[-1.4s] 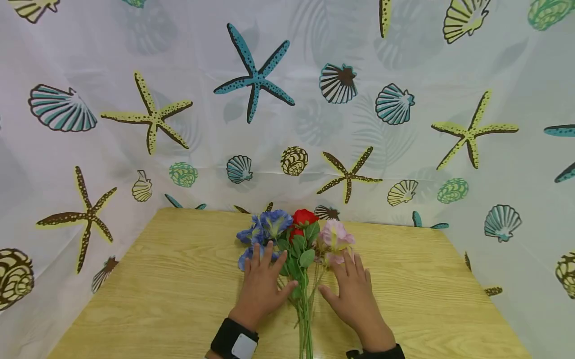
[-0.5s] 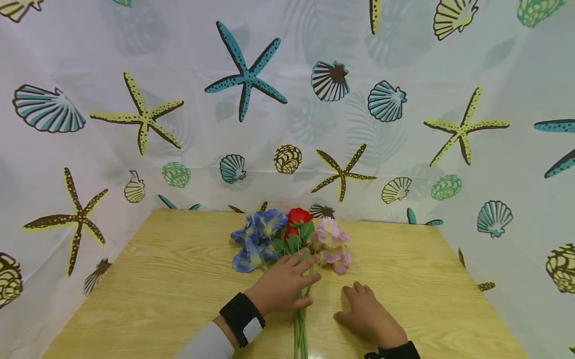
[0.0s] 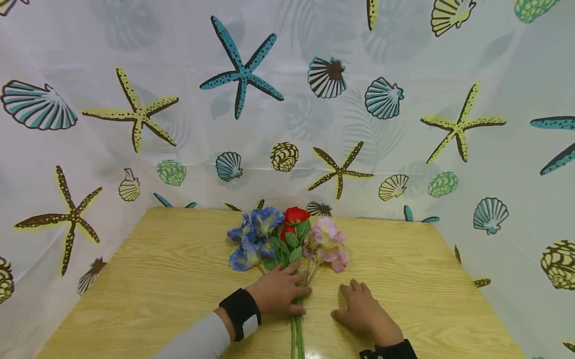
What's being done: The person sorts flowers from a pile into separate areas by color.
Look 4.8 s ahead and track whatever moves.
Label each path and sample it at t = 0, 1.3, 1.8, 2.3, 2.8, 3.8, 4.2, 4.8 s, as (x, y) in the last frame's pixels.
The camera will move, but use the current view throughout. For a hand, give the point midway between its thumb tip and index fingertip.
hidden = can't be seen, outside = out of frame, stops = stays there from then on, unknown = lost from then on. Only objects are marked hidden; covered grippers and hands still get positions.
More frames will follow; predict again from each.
bunch of artificial flowers: (289, 246) (222, 240) (195, 238) (190, 236) stops
left hand: (310, 295) (240, 280) (215, 273) (210, 270) (213, 263) (210, 260) (208, 262) (211, 253)

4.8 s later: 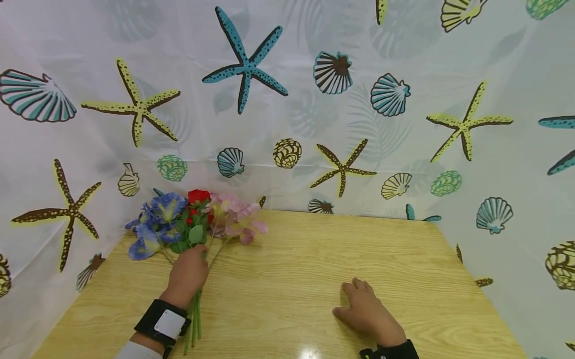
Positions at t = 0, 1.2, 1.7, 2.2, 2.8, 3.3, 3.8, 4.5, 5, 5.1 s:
pink flower: (229, 211) (246, 207) (278, 206) (291, 209) (303, 213) (310, 214) (316, 216) (388, 225) (421, 236) (425, 236)
left hand: (213, 251) (245, 255) (271, 265) (292, 273) (304, 280) (308, 281) (288, 270) (267, 278) (240, 268) (232, 265)
right hand: (337, 291) (330, 275) (308, 260) (302, 248) (302, 250) (307, 249) (323, 247) (396, 249) (432, 259) (435, 259)

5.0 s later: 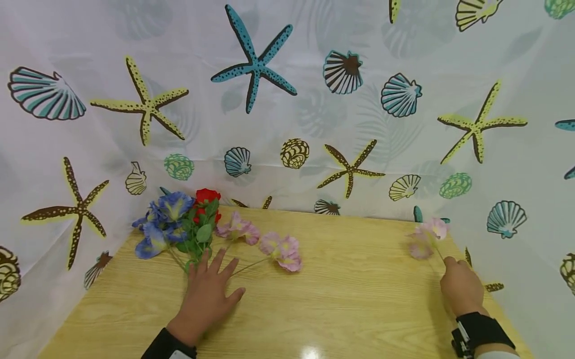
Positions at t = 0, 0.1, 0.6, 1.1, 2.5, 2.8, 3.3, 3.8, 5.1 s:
red rose: (206, 215) (206, 215) (206, 215) (207, 216) (230, 211) (247, 212) (269, 212) (282, 213) (311, 210)
left hand: (247, 269) (239, 265) (213, 269) (213, 277) (232, 270) (244, 272) (261, 274) (274, 280) (303, 293)
right hand: (441, 262) (444, 262) (443, 265) (443, 264) (426, 258) (419, 258) (391, 249) (346, 243) (299, 256)

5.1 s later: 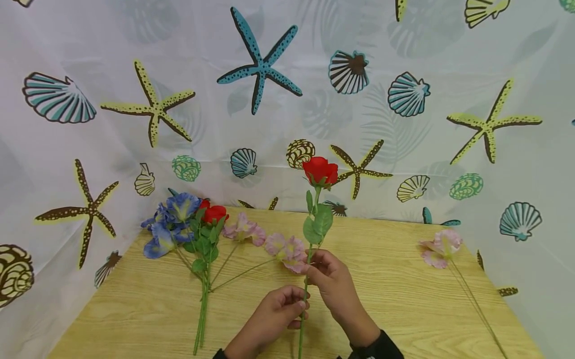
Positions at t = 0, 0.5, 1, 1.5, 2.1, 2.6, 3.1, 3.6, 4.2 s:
red rose: (316, 211) (329, 217) (338, 221) (361, 229) (383, 234) (396, 240) stops
left hand: (308, 295) (304, 282) (282, 270) (245, 265) (221, 260) (206, 271) (206, 277) (189, 262) (185, 262)
right hand: (304, 257) (320, 255) (333, 258) (365, 261) (396, 260) (411, 268) (411, 273) (411, 266) (416, 268)

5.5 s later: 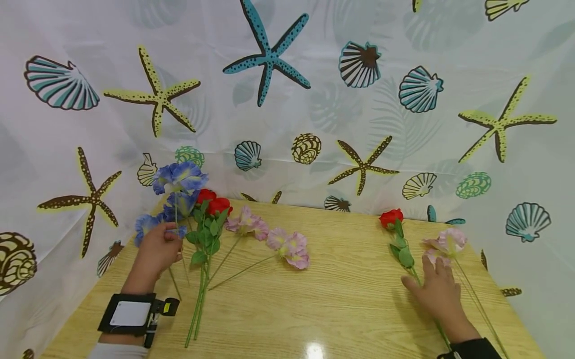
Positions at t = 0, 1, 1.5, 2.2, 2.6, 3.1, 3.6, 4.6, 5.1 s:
blue flower: (178, 185) (222, 193) (256, 195) (287, 206) (312, 207) (359, 215) (368, 228) (365, 232) (365, 232)
left hand: (186, 229) (249, 239) (284, 247) (304, 259) (290, 264) (261, 262) (226, 252) (187, 266) (165, 269)
right hand: (409, 260) (346, 258) (304, 269) (308, 285) (327, 283) (365, 283) (386, 285) (397, 271) (436, 264)

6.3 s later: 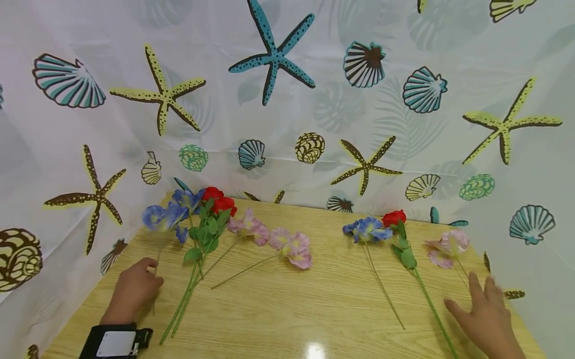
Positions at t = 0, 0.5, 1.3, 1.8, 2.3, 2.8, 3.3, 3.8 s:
blue flower: (165, 221) (195, 212) (288, 222) (311, 228) (334, 234) (336, 232) (361, 231) (380, 211)
left hand: (166, 267) (202, 258) (288, 275) (312, 283) (326, 293) (327, 295) (296, 278) (249, 253)
right hand: (454, 276) (447, 273) (389, 268) (344, 262) (325, 265) (328, 261) (360, 253) (379, 235)

